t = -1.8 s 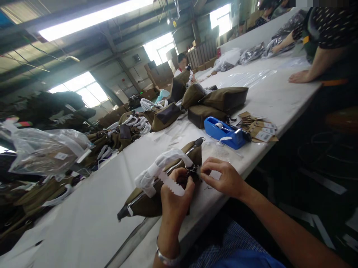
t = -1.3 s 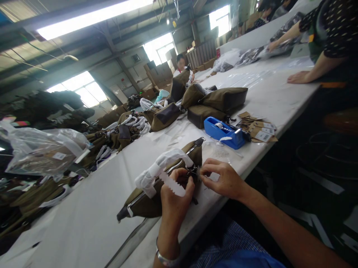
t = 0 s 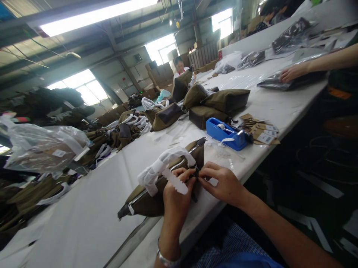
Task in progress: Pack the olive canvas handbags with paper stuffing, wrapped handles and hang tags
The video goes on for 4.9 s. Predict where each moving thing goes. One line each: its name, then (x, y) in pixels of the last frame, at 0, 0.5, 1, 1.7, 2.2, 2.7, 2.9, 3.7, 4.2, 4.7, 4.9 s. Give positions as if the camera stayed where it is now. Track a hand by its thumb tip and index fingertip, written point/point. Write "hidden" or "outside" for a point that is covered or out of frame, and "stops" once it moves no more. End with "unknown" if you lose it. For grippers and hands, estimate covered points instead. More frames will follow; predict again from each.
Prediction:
left hand: (191, 178)/(195, 170) (191, 176)/(196, 175) (192, 178)/(189, 172) (189, 181)/(194, 174) (191, 170)/(193, 169) (188, 172)/(190, 178) (193, 174)/(196, 182) (202, 173)/(205, 174) (202, 174)/(204, 170) stops
right hand: (201, 179)/(199, 181) (197, 178)/(195, 178) (200, 174)/(200, 177) (195, 173)/(195, 170) (198, 172)/(195, 169) (208, 164)/(204, 161) (213, 167)/(214, 169) (222, 165)/(219, 160) (212, 167)/(211, 162) (209, 171)/(208, 169) (209, 172)/(208, 171)

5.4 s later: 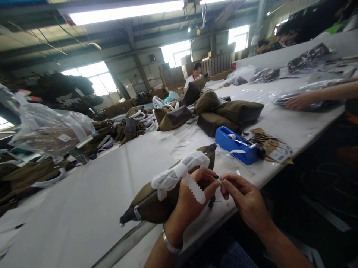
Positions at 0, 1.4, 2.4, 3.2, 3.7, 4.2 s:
olive canvas handbag with white-wrapped handles: (168, 191) (169, 193) (166, 174) (167, 172) (170, 174) (199, 198)
white wrapping paper sheet: hidden hidden (202, 140) (210, 175) (216, 171) hidden
left hand: (219, 184)/(216, 176) (213, 185)/(211, 182) (183, 158)/(186, 169) (184, 156)/(190, 161) (209, 156)/(217, 162) (271, 170)/(271, 175)
right hand: (222, 182)/(219, 181) (212, 184)/(209, 179) (212, 151)/(201, 145) (219, 167)/(214, 170) (223, 167)/(215, 164) unknown

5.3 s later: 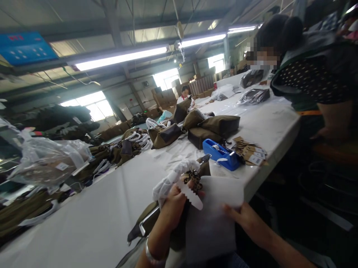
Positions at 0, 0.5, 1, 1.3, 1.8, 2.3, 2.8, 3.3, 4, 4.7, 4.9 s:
olive canvas handbag with white-wrapped handles: (168, 208) (163, 206) (169, 205) (172, 204) (175, 203) (173, 206) (172, 203) (173, 208) stops
white wrapping paper sheet: (214, 214) (212, 222) (211, 214) (212, 216) (219, 223) (215, 216) (213, 216) (216, 221) (215, 219) (219, 222) (220, 220)
left hand: (194, 180)/(198, 180) (198, 176)/(199, 165) (201, 183)/(199, 184) (202, 183)/(199, 184) (208, 182)/(206, 187) (207, 188)/(205, 197) (188, 201)/(178, 189) (208, 194)/(205, 189) (206, 188)/(205, 189) (203, 185)/(206, 186) (205, 186)/(205, 189)
right hand: (222, 204)/(213, 203) (202, 190)/(195, 190) (204, 184)/(197, 188) (206, 184)/(199, 188) (208, 190)/(207, 195) (210, 177)/(204, 191) (207, 182)/(200, 186) (205, 185)/(198, 187) (213, 187)/(206, 183) (211, 181)/(205, 182) (215, 182)/(207, 183)

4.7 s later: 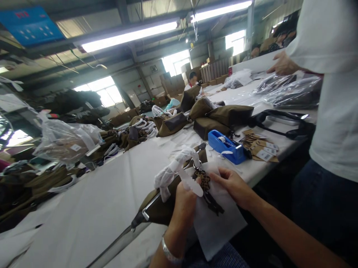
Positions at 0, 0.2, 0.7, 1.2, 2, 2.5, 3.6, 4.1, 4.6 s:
white wrapping paper sheet: (214, 212) (216, 210) (206, 217) (191, 216) (184, 204) (190, 212) (186, 202) stops
left hand: (202, 176)/(205, 177) (203, 177)/(203, 180) (202, 175)/(205, 186) (198, 181)/(198, 179) (208, 185)/(187, 169) (189, 181)/(188, 171) (194, 188)/(189, 175) stops
right hand: (210, 173)/(205, 173) (215, 174)/(207, 174) (200, 184)/(204, 182) (195, 178)/(198, 186) (194, 179)/(198, 189) (195, 177)/(197, 187) (228, 141)/(231, 145) (236, 142)/(238, 145) (235, 151)/(240, 157)

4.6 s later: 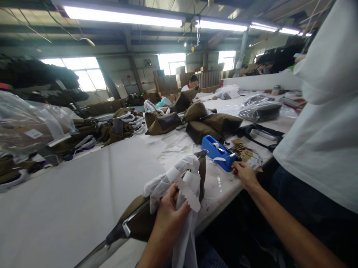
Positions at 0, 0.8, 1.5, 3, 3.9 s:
white wrapping paper sheet: (187, 217) (187, 226) (190, 222) (184, 219) (184, 212)
left hand: (196, 201)/(190, 183) (201, 202)/(192, 188) (199, 199)/(191, 186) (184, 227)/(178, 211) (183, 223)/(178, 208)
right hand: (232, 160)/(234, 166) (193, 187)/(205, 197) (206, 183)/(199, 196) (198, 221)/(194, 219) (236, 153)/(235, 155)

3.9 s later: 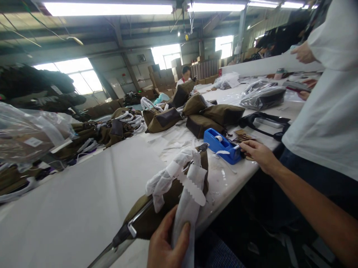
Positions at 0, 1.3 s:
left hand: (188, 222)/(182, 207) (188, 231)/(185, 206)
right hand: (240, 145)/(239, 147) (187, 225)/(199, 228)

